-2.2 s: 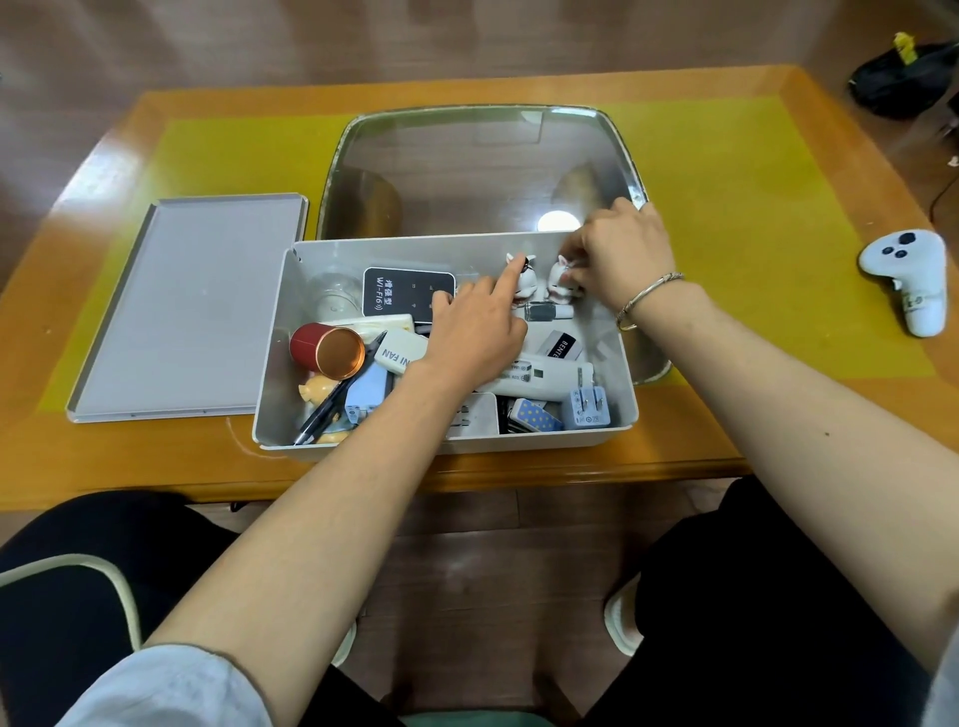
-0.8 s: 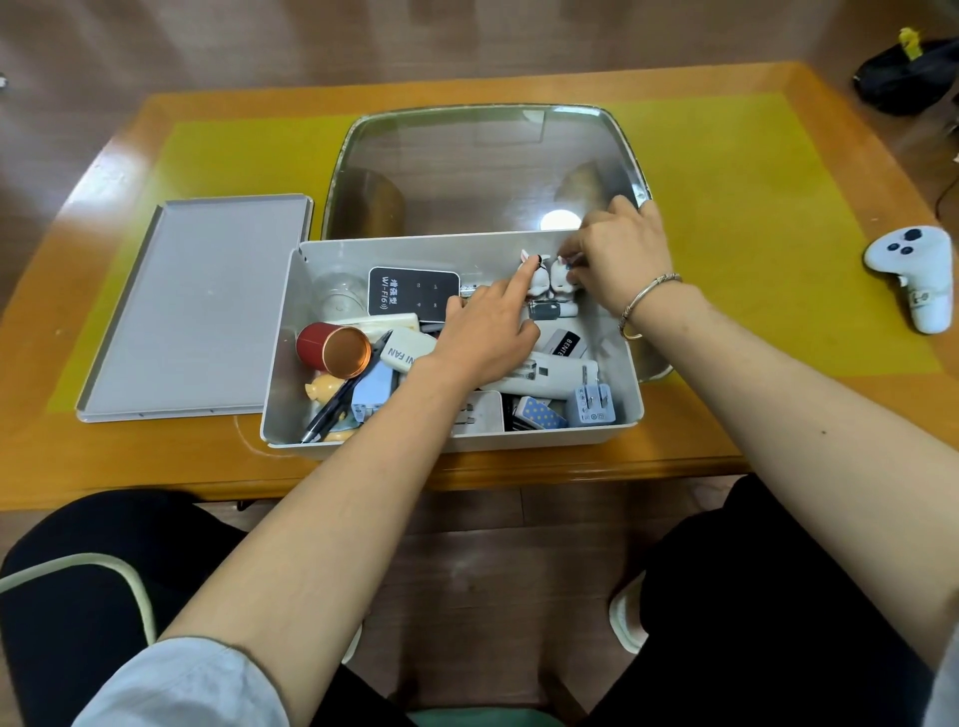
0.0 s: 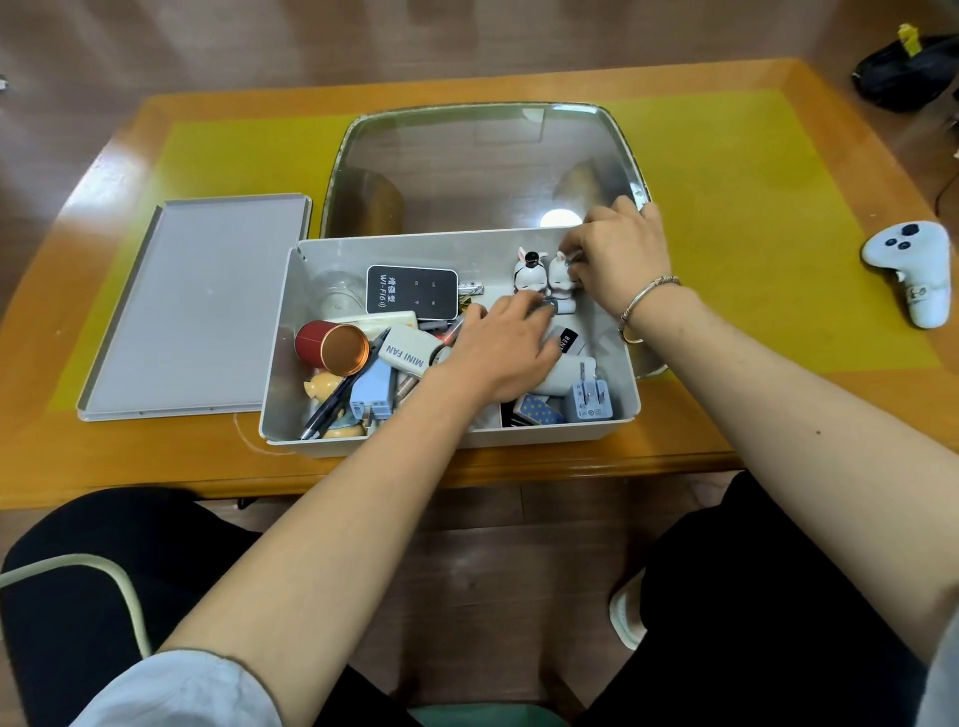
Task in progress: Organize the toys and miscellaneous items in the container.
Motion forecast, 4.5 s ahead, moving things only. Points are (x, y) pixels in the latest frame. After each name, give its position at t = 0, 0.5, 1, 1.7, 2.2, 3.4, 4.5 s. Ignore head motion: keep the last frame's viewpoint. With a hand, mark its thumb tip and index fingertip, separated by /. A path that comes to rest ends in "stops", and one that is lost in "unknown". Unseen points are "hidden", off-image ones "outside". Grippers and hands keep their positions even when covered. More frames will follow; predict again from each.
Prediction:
black pocket Wi-Fi device: (412, 292) (412, 292) (412, 292) (408, 294) (411, 298) (459, 341) (391, 427)
red can with copper lid: (331, 346) (331, 346) (331, 346) (340, 345) (346, 345) (324, 311) (319, 297)
left hand: (556, 326)/(550, 302) (567, 339)/(547, 313) (563, 326)/(542, 302) (352, 313)/(336, 287) (383, 356)/(345, 306) (341, 308)/(324, 283) (308, 311)/(310, 278)
right hand: (576, 256)/(565, 245) (573, 259)/(565, 244) (570, 259)/(573, 239) (447, 302)/(451, 277) (432, 298)/(444, 275) (482, 306)/(475, 317) (445, 314)/(455, 286)

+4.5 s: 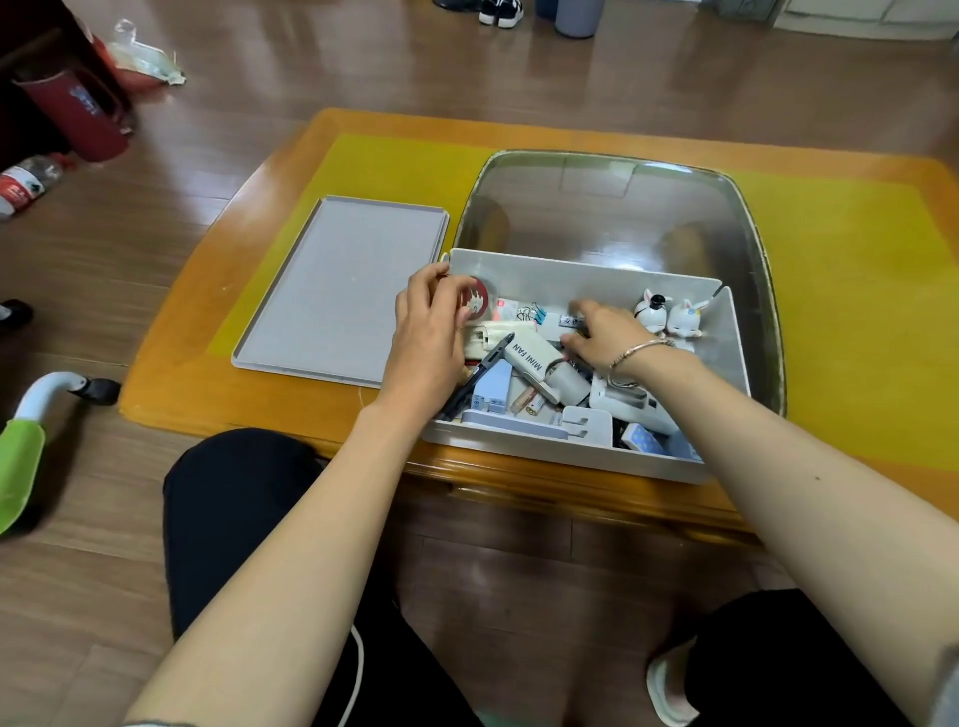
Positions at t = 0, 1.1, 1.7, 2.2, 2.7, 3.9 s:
red can with copper lid: (469, 298) (451, 299) (440, 342) (440, 342) (440, 342) (474, 338)
white mini fan: (542, 364) (539, 387) (552, 387) (505, 313) (501, 359) (566, 381)
cream battery charger: (494, 339) (494, 339) (494, 339) (494, 339) hidden (524, 319)
left hand: (460, 308)/(468, 281) (448, 337)/(453, 287) (554, 405)/(557, 345) (488, 323)/(486, 279) (491, 348)/(490, 302) (477, 345)/(472, 280)
right hand: (563, 337)/(573, 313) (562, 352)/(521, 352) (631, 406)/(613, 371) (586, 370)/(579, 350) (515, 391)/(520, 364) (566, 336)/(548, 321)

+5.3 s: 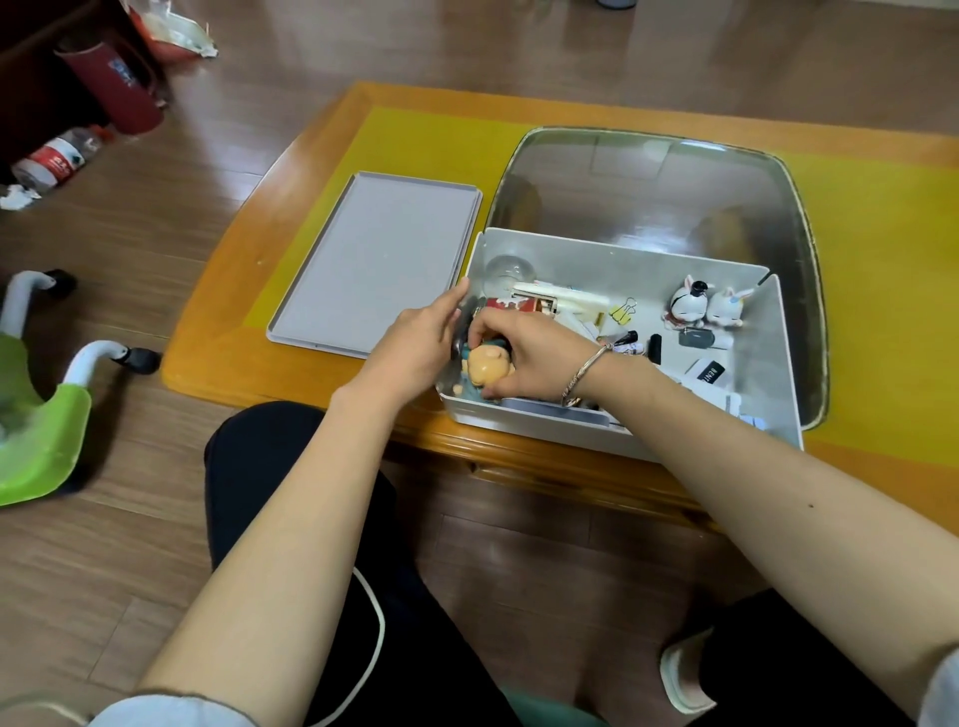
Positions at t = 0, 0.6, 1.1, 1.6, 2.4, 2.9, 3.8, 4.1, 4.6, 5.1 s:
orange and blue figurine: (487, 364) (684, 285) (717, 286) (727, 279) (722, 281) (720, 283) (678, 290) (636, 289) (591, 277) (626, 305)
cream battery charger: (560, 297) (589, 303) (559, 344) (542, 314) stops
left hand: (456, 308)/(467, 274) (566, 282)/(579, 250) (572, 335)/(551, 346) (653, 349)/(643, 299) (677, 369)/(659, 326) (666, 397)/(634, 349) (643, 336)/(612, 317) (624, 321)/(636, 268) (582, 300)/(590, 259) (616, 317)/(616, 285)
right hand: (482, 394)/(472, 346) (683, 293)/(706, 258) (719, 293)/(748, 258) (731, 285)/(760, 258) (730, 283)/(757, 258) (727, 284)/(753, 259) (680, 285)/(703, 270) (642, 276)/(661, 272) (612, 331)/(595, 345) (676, 340)/(659, 339)

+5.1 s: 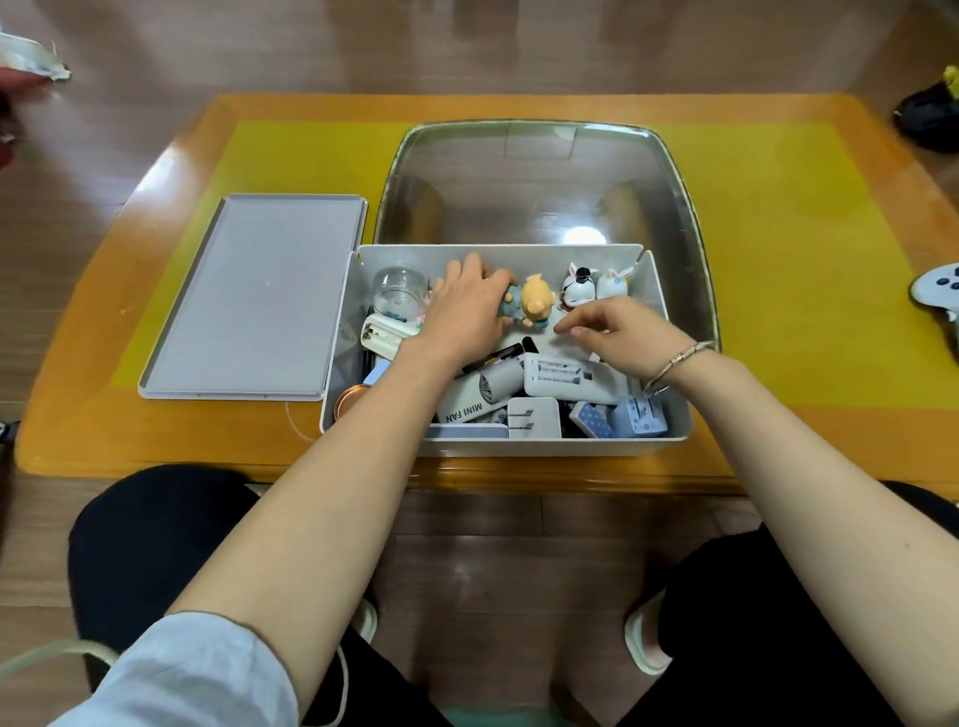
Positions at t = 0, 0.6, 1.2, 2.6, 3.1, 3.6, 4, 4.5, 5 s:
white battery charger: (577, 379) (577, 379) (577, 379) (577, 379) (577, 379) (568, 381) (559, 355) (453, 330) (470, 330)
left hand: (511, 313)/(507, 281) (544, 322)/(520, 311) (578, 368)/(523, 305) (567, 375)/(513, 309) (553, 382)/(527, 317) (516, 394)/(505, 346) (414, 344)/(394, 280) (348, 350)/(335, 297) (349, 354)/(336, 296)
right hand: (568, 329)/(553, 330) (577, 327)/(557, 320) (572, 343)/(573, 357) (569, 342)/(570, 353) (623, 332)/(591, 320) (586, 374)/(557, 354) (546, 358)/(555, 349) (440, 315)/(432, 295) (475, 431)/(477, 410)

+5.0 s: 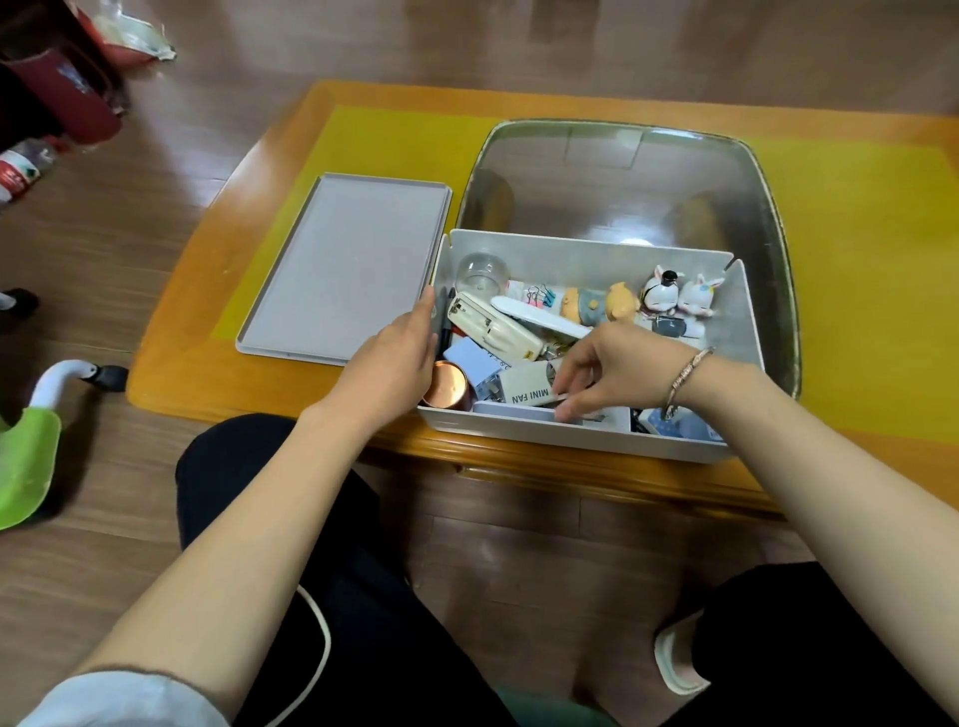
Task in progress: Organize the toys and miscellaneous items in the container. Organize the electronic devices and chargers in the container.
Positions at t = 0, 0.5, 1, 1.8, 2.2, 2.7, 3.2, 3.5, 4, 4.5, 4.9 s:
black pocket Wi-Fi device: (524, 412) (526, 413) (526, 407) (703, 303) (703, 298) (710, 296) stops
light blue plug charger: (718, 425) (718, 425) (718, 425) (718, 425) (718, 425) (731, 429) (704, 374) (578, 324) (558, 344) stops
small black and white box: (674, 381) (674, 381) (674, 381) (674, 381) (674, 381) (674, 381) (674, 381) (674, 381) (674, 381) (682, 373) (639, 310)
black pen: (634, 383) (634, 383) (634, 383) (634, 383) (634, 383) (634, 383) (634, 383) (634, 383) (634, 383) (639, 357) (643, 338)
left hand: (436, 331)/(430, 275) (436, 331)/(427, 274) (431, 337)/(427, 275) (629, 365)/(638, 321) (673, 408)/(687, 358) (728, 441)/(729, 392) (685, 364)/(694, 334) (552, 278)/(551, 287) (631, 342)/(624, 315) (685, 400)/(660, 347) (647, 335)/(627, 284)
right hand: (554, 416)/(555, 397) (553, 416)/(548, 409) (555, 413)/(538, 402) (735, 316)/(732, 305) (739, 309)/(733, 300) (748, 307)/(742, 301) (747, 309)/(742, 302) (746, 307)/(742, 299) (753, 307)/(751, 300) stops

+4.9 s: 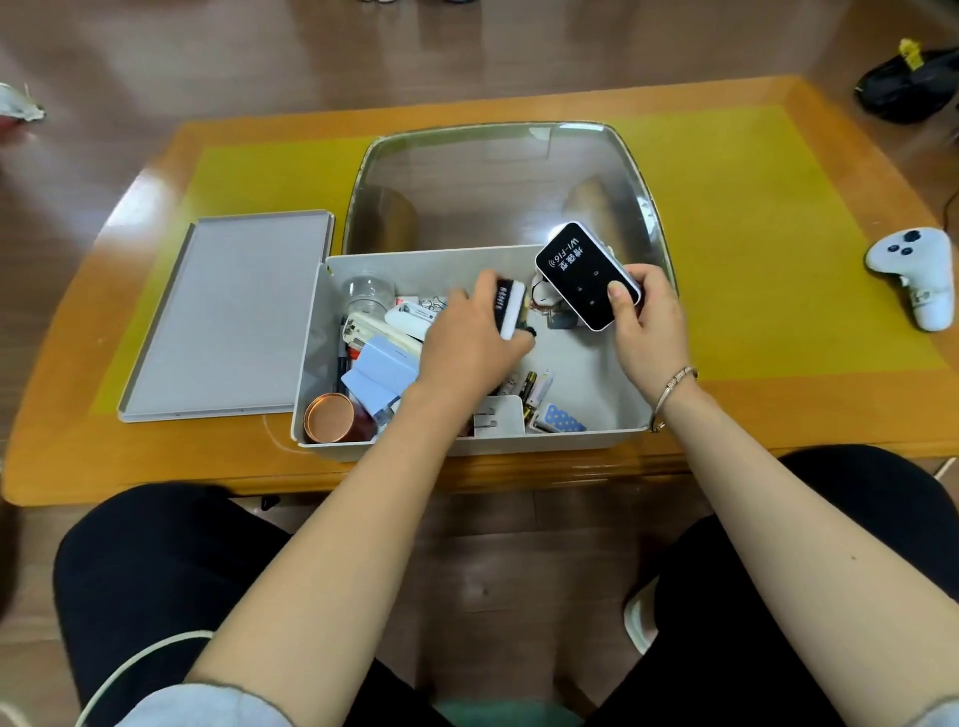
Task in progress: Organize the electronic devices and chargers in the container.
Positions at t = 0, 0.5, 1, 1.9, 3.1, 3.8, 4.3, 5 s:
black pocket Wi-Fi device: (587, 276) (586, 278) (584, 279) (585, 280) (572, 310) (557, 346) stops
small black and white box: (508, 307) (419, 296) (414, 305) stops
black pen: (526, 331) (493, 333) (530, 350) (462, 354) (393, 338) stops
left hand: (523, 329)/(498, 283) (414, 318)/(396, 293) (526, 355)/(526, 329) (466, 353)/(475, 344) (547, 404)/(533, 368) (543, 405)/(534, 370) (541, 402)/(535, 355) (591, 397)/(570, 354)
right hand: (616, 284)/(615, 278) (614, 286)/(613, 279) (614, 286)/(613, 281) (614, 285)/(613, 279) (594, 302)/(589, 283) (578, 324)/(569, 315) (598, 331)/(570, 324) (624, 309)/(612, 261)

